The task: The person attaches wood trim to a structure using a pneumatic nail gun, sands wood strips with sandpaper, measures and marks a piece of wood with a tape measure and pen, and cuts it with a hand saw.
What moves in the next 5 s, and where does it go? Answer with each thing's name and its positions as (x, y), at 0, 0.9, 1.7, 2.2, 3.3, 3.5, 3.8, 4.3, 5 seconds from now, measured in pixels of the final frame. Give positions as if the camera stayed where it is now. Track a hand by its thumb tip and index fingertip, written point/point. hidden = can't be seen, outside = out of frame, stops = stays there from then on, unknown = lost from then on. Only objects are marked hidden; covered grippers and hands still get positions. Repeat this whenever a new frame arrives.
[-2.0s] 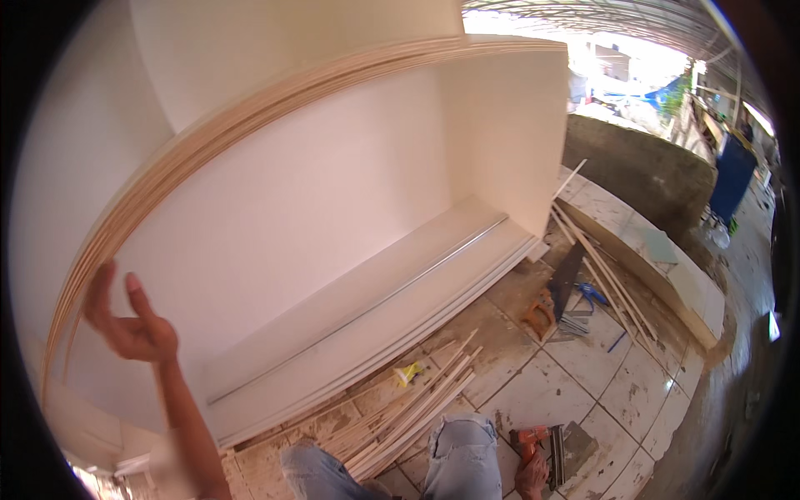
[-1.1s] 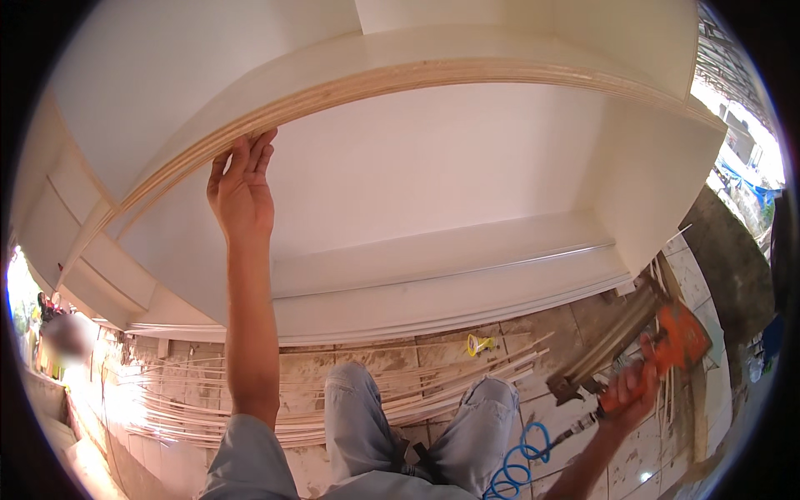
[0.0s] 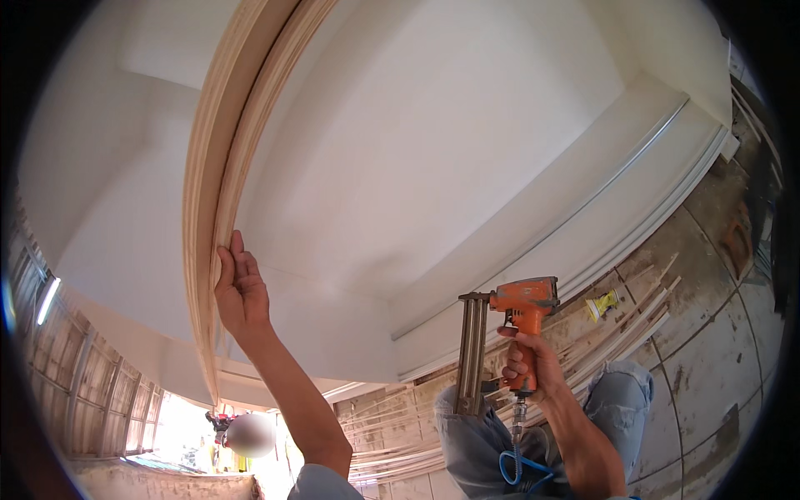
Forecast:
orange pneumatic nail gun with blue hose: (510, 327) (517, 315) (500, 315) (331, 298) (299, 305) stops
long wood trim: (225, 237) (211, 240) (231, 257) (237, 248) stops
left hand: (218, 251)/(218, 238) (209, 259)/(212, 247) (226, 271)/(223, 259) (230, 263)/(234, 249) (229, 262)/(245, 247) stops
right hand: (521, 335)/(502, 331) (527, 327)/(508, 318) (519, 324)/(494, 314) (361, 295)/(324, 284) (327, 301)/(293, 292) (328, 300)/(295, 292) (328, 298)/(297, 290) (325, 301)/(295, 292) (322, 301)/(293, 293)

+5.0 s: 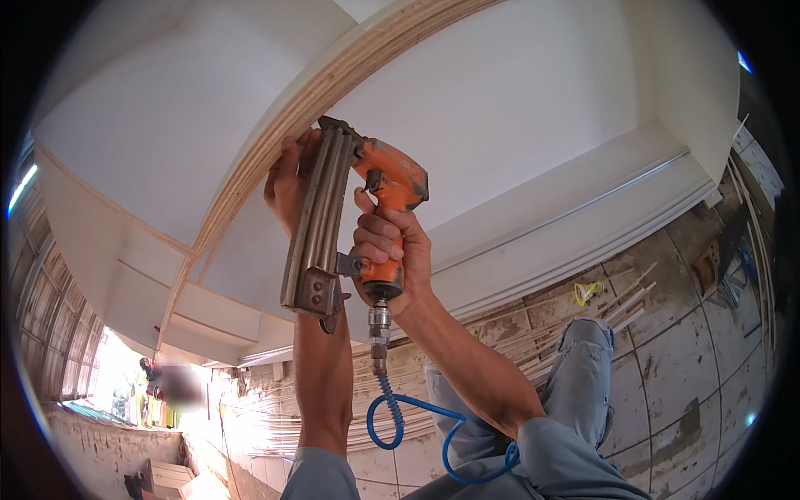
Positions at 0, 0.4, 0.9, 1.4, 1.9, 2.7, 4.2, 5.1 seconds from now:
orange pneumatic nail gun with blue hose: (360, 206) (364, 209) (353, 253) (316, 259) (307, 257) (302, 258) (472, 285) (433, 319)
long wood trim: (298, 127) (297, 130) (249, 195) (251, 195) (253, 195) (253, 193) (226, 255) (214, 258)
left hand: (284, 141)/(301, 131) (285, 142)/(299, 134) (238, 206)/(244, 191) (244, 205)/(253, 192) (244, 203)/(261, 189) (241, 201)/(260, 190) (206, 270)/(208, 268) (209, 268)/(209, 259)
right hand: (390, 210)/(360, 193) (396, 212)/(372, 196) (377, 251)/(351, 240) (343, 255)/(312, 244) (334, 255)/(304, 245) (329, 257)/(300, 245) (486, 290)/(464, 285) (451, 323)/(428, 314)

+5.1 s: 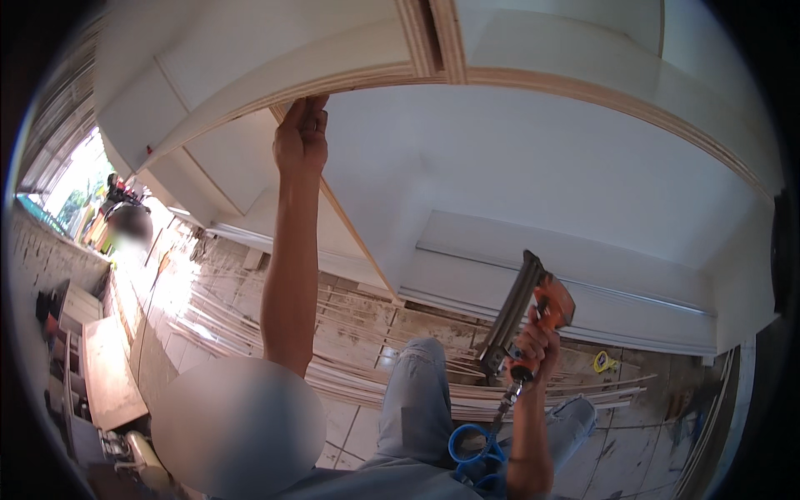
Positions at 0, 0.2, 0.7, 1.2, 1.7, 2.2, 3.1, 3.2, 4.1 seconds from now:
orange pneumatic nail gun with blue hose: (532, 315) (487, 280) (448, 246) (428, 210) (399, 194) (400, 193) (389, 188) (390, 189) (393, 210)
long wood trim: (312, 94) (321, 95) (378, 88) (376, 84) (377, 86) (376, 85) (379, 83) (381, 82) (320, 96)
left hand: (298, 101)/(302, 91) (305, 100)/(310, 90) (390, 85)/(389, 75) (387, 80)/(387, 75) (377, 82)/(376, 81) (375, 86)/(374, 86) (383, 88)/(375, 84) (384, 87)/(379, 85) (305, 102)/(316, 94)
right hand: (547, 328)/(532, 309) (510, 294)/(491, 267) (472, 265)/(453, 235) (456, 229)/(437, 194) (422, 214)/(409, 184) (420, 216)/(403, 178) (413, 209)/(400, 172) (414, 209)/(401, 172) (416, 223)/(403, 192)

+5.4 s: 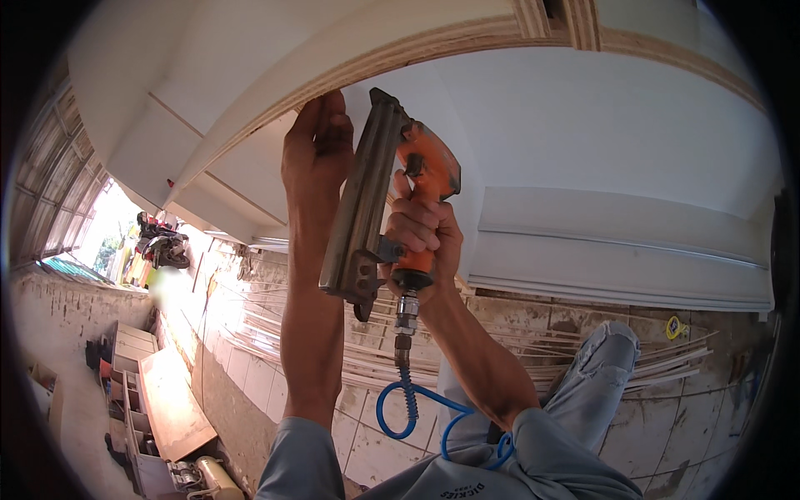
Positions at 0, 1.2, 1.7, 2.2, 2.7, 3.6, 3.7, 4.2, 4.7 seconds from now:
orange pneumatic nail gun with blue hose: (398, 194) (388, 188) (389, 187) (389, 188) (380, 194) (355, 185) stops
long wood trim: (320, 92) (325, 88) (324, 90) (325, 90) (309, 104) stops
left hand: (312, 103)/(322, 91) (305, 98)/(330, 92) (306, 97)/(328, 90) (306, 97)/(329, 89) (315, 110)/(323, 113) (308, 104)/(316, 121) (303, 105)/(311, 123) (304, 105)/(311, 118) (309, 106)/(318, 119)
right hand: (434, 204)/(402, 174) (422, 196)/(394, 165) (418, 191)/(398, 167) (419, 191)/(400, 167) (409, 199)/(389, 178) (381, 191)/(361, 174) stops

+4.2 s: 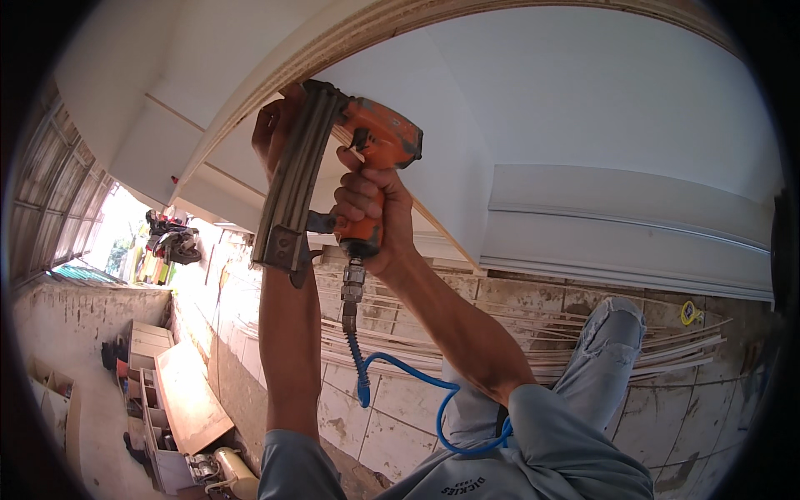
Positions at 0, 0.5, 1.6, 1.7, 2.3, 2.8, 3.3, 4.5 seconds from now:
orange pneumatic nail gun with blue hose: (340, 166) (339, 165) (447, 188) (508, 192) hidden (652, 467) (650, 412) (660, 404)
long wood trim: (288, 84) (288, 81) (307, 81) stops
left hand: (285, 88)/(295, 100) (290, 89)/(302, 101) (284, 108)/(287, 104) (309, 114)/(304, 119) (324, 116)/(307, 122) (323, 121)/(297, 132) (472, 207)/(467, 194) (557, 321)/(557, 318)
right hand: (367, 167)/(345, 150) (362, 171)/(341, 152) (458, 201)/(444, 194) (505, 218)/(498, 209) unknown

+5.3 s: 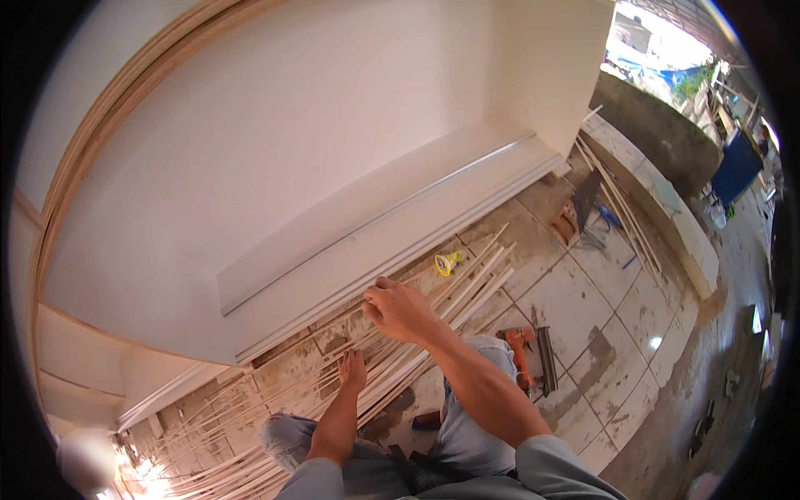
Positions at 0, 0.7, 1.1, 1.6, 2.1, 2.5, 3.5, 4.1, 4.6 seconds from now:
thin wood strip: (350, 350) (310, 336) (312, 342) (317, 327) (303, 320) (333, 329) (353, 342) (328, 337) (300, 348)
blue sanding block: (426, 422) (426, 422) (426, 422) (426, 422) (426, 422) (419, 421) (366, 314) (395, 283) (355, 298)
left hand: (358, 362)/(356, 354) (331, 315)/(335, 312) (335, 308)/(340, 300) (326, 335)/(326, 329) (320, 309)/(324, 304) (349, 316)/(353, 304) (365, 333)/(366, 328) (322, 348)/(327, 337) (297, 354)/(299, 346)
right hand: (368, 306)/(371, 302) (397, 270)/(398, 262) (362, 277)/(367, 274) (508, 203)/(497, 214) (491, 386)/(495, 381) (405, 408)/(403, 399) (391, 327)/(365, 307) (411, 300)/(391, 290) (374, 313)/(355, 301)

